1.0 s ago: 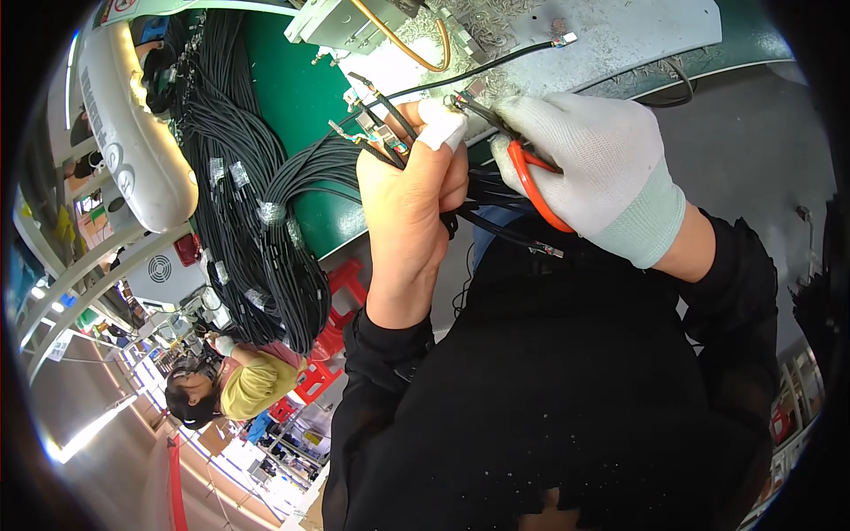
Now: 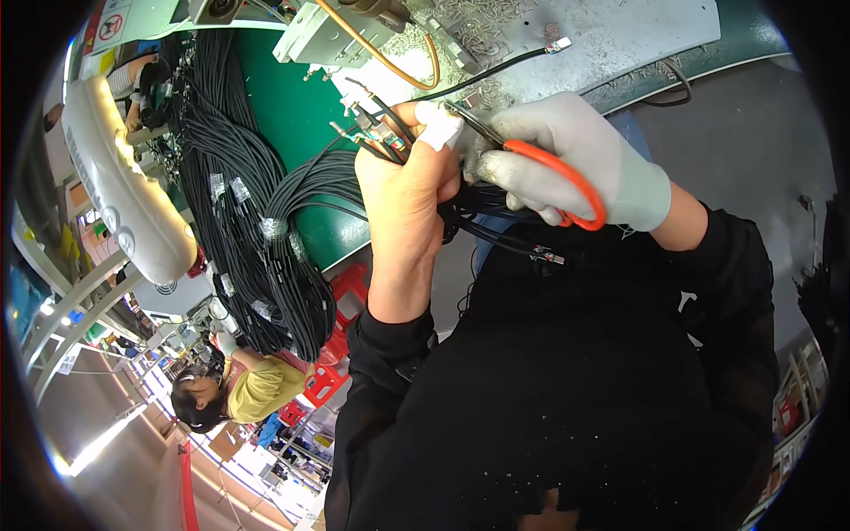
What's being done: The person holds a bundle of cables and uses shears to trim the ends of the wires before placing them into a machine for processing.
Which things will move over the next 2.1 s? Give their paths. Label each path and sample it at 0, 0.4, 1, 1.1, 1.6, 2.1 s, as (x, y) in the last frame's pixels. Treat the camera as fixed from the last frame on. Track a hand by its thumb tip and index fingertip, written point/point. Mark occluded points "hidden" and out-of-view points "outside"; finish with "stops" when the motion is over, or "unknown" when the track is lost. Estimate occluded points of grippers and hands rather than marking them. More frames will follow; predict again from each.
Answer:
red-handled shears: (529, 162) (539, 47) (494, 10) (495, 17) stops
bundle of black cables with connectors: (452, 206) (431, 187) (418, 171) (417, 165) (423, 168) (422, 179)
left hand: (446, 121)/(441, 114) (416, 62)/(421, 65) (422, 46)/(414, 66) (427, 43)/(409, 62) (432, 62)/(419, 71) (417, 58)/(423, 86)
right hand: (495, 172)/(516, 181) (489, 38)/(520, 60) (444, 28)/(490, 29) (448, 24)/(489, 35) (479, 61)/(455, 24) (459, 72)/(466, 65)

